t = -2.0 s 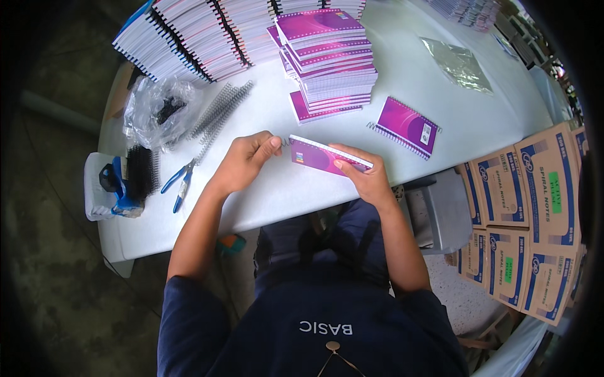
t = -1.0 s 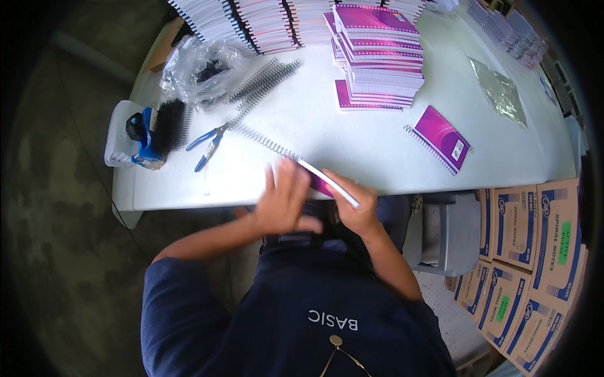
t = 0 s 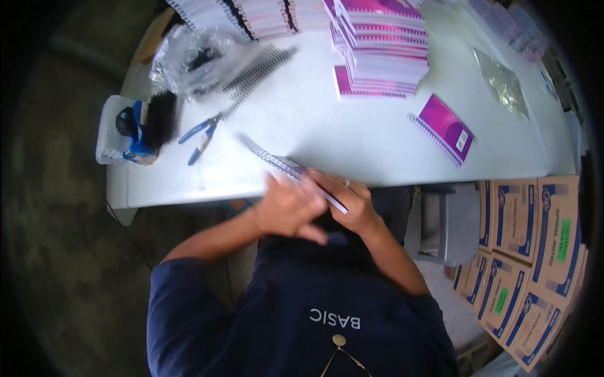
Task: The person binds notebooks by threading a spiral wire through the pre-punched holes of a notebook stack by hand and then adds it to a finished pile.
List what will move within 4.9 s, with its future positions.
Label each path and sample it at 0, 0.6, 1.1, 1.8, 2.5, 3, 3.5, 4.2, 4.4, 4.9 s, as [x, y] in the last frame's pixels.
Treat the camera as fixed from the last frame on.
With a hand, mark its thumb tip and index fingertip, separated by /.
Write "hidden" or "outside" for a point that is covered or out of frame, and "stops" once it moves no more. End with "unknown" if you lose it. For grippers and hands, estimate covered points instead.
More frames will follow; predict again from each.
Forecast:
purple notebook: [319, 187] [318, 154] [309, 182] [317, 191] [324, 155] [415, 150] [444, 128] stops
purple notebook: [379, 6] [379, 6] [379, 6] [379, 6] [379, 6] [379, 6] [379, 6] [381, 1] [433, 112] [377, 140]
spiral binding wire: [269, 158] [294, 132] [274, 163] [263, 149] [303, 137] [421, 137] [435, 141] stops
left hand: [320, 178]/[279, 110] [291, 54]/[249, 8] [310, 211]/[277, 145] [331, 210]/[321, 155] [347, 174]/[358, 155] [407, 141]/[411, 117] [420, 134]/[419, 115] [379, 23]/[375, 14] [409, 133]/[413, 118] [316, 108]/[321, 94]
right hand: [322, 185]/[313, 169] [322, 163]/[318, 148] [320, 179]/[305, 167] [314, 182]/[320, 144] [330, 162]/[352, 117] [419, 156]/[435, 137] [450, 161]/[461, 152] [454, 161]/[470, 149] [398, 137]/[436, 116] [384, 151]/[384, 129]

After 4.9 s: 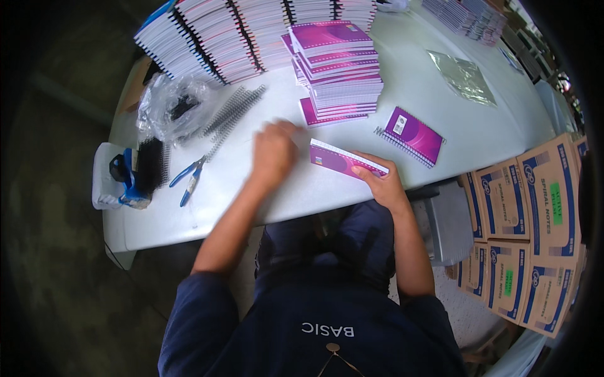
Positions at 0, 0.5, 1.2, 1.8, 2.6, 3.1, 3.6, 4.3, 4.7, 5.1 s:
purple notebook: [345, 161] [341, 158] [340, 155] [340, 157] [333, 166] [306, 197] [302, 217] [308, 199] [310, 209] [316, 199]
spiral binding wire: hidden [230, 115] [288, 132] [296, 136] [243, 136] [254, 167] [232, 187] [272, 174] [286, 188] [271, 171]
left hand: [285, 142]/[288, 128] [238, 118]/[228, 114] [299, 129]/[298, 136] [300, 123]/[296, 148] [303, 155]/[305, 130] [301, 227]/[275, 172] [310, 236]/[281, 183] [321, 249]/[320, 199] [324, 236]/[307, 171] [338, 205]/[326, 154]
right hand: [352, 170]/[348, 150] [350, 163]/[344, 149] [349, 161]/[345, 145] [349, 162]/[344, 146] [341, 173]/[335, 157] [319, 201]/[308, 188] [309, 208]/[296, 199] [308, 203]/[302, 188] [297, 206]/[302, 165] [301, 199]/[310, 157]

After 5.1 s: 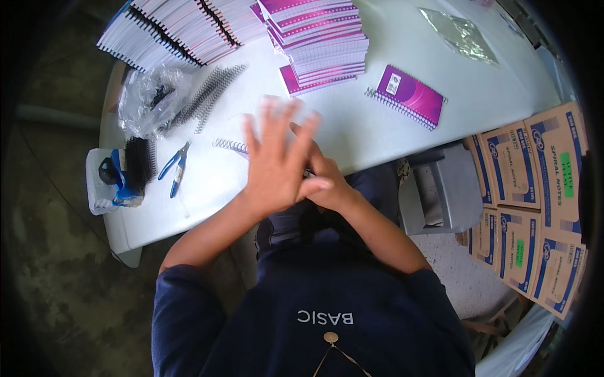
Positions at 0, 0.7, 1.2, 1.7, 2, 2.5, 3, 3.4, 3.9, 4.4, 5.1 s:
purple notebook: [306, 172] [277, 150] [279, 147] [394, 47] [414, 94] [407, 88] stops
purple notebook: outside outside outside outside outside outside [291, 1] [283, 4] [326, 111] [318, 123] [320, 133]
spiral binding wire: [247, 149] [255, 141] [260, 139] [415, 41] [421, 79] stops
left hand: [329, 178]/[309, 122] [306, 163]/[309, 149] [306, 161]/[309, 149] [401, 77]/[400, 59] [412, 112]/[400, 73] [393, 108]/[385, 80] [288, 21]/[281, 19] [290, 24]/[287, 5] [319, 129]/[310, 95] [300, 126]/[286, 93] [226, 96]/[216, 97]
right hand: [291, 174]/[295, 127] [289, 158]/[297, 125] [293, 157]/[298, 123] [439, 101]/[446, 92] [447, 116]/[452, 105] [428, 113]/[435, 103] [361, 108]/[372, 79] [326, 114]/[337, 86] [326, 128]/[332, 112] [333, 130]/[335, 117] [328, 135]/[319, 124]

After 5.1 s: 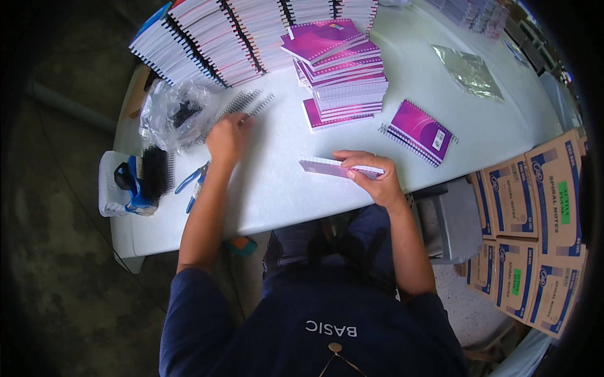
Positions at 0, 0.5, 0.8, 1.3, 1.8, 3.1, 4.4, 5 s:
purple notebook: [340, 168] [340, 164] [341, 163] [339, 163] [325, 174] [300, 216] [314, 213] [317, 202]
spiral binding wire: [251, 113] [292, 153] [292, 155] [277, 144] [279, 158] [266, 202] [265, 180] [267, 182]
left hand: [252, 120]/[242, 120] [290, 149]/[288, 163] [295, 144]/[294, 166] [297, 151]/[297, 141] [285, 177]/[288, 154] [287, 229]/[241, 183] [326, 255]/[315, 196] [319, 213]/[328, 197]
right hand: [348, 171]/[341, 160] [349, 168]/[343, 153] [350, 167]/[344, 153] [347, 165]/[342, 151] [336, 182]/[329, 166] [314, 213]/[300, 202] [307, 217]/[301, 198] [305, 207]/[302, 194]

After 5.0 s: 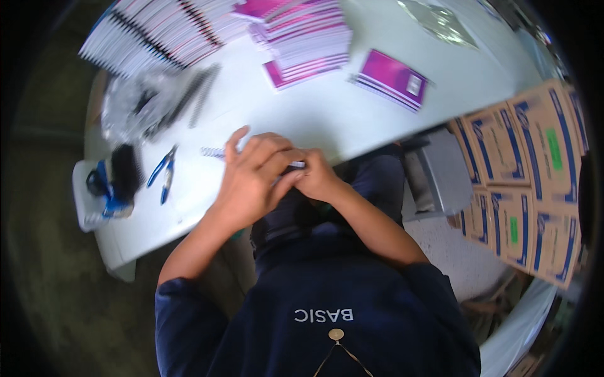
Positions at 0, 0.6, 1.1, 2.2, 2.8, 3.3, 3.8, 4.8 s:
purple notebook: [288, 165] [275, 157] [398, 69] [390, 74] stops
purple notebook: [269, 7] [269, 7] [269, 7] [268, 3] [314, 123] [311, 117] [311, 115] [295, 132]
spiral binding wire: [231, 155] [244, 158] [392, 84] [380, 87] stops
spiral binding wire: hidden hidden hidden hidden [199, 97] [230, 100] [253, 106] [189, 130]
left hand: [291, 175]/[297, 155] [289, 164]/[289, 150] [372, 79]/[373, 60] [266, 33]/[259, 17] [277, 130]/[278, 106] [228, 96]/[241, 101] [255, 106]/[254, 114] [253, 131]/[246, 103]
right hand: [277, 172]/[271, 159] [273, 165]/[268, 150] [418, 103]/[417, 82] [382, 116]/[397, 86] [317, 127]/[312, 111] [319, 120]/[311, 106] [320, 118]/[310, 103] [301, 135]/[289, 123]

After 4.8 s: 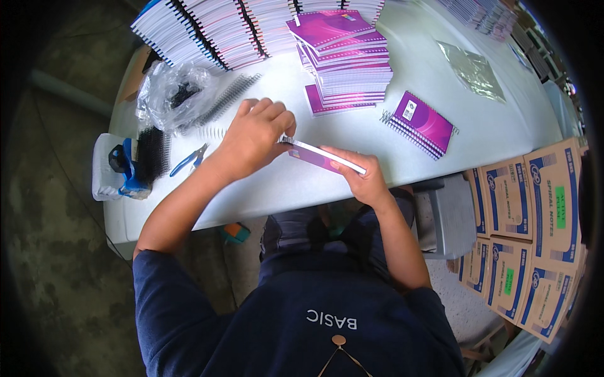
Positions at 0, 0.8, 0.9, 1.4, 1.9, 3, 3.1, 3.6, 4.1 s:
purple notebook: [326, 158] [288, 181] [288, 178] [288, 174] [291, 184] [283, 194] [294, 203] [289, 179] [328, 165]
spiral binding wire: [231, 135] [235, 166] [246, 159] [236, 158] [237, 173] [246, 184] [242, 189] [259, 167] [326, 155]
left hand: [289, 150]/[289, 122] [238, 167]/[184, 154] [231, 149]/[182, 143] [227, 148]/[185, 139] [275, 170]/[253, 166] [309, 247]/[291, 200] [310, 216]/[282, 166] [307, 190]/[315, 174] [335, 166]/[317, 127]
right hand: [332, 164]/[324, 149] [304, 184]/[290, 171] [304, 182]/[291, 168] [300, 180]/[289, 166] [296, 189]/[286, 172] [288, 198]/[274, 178] [291, 200]/[276, 185] [293, 186]/[288, 176] [338, 171]/[332, 155]

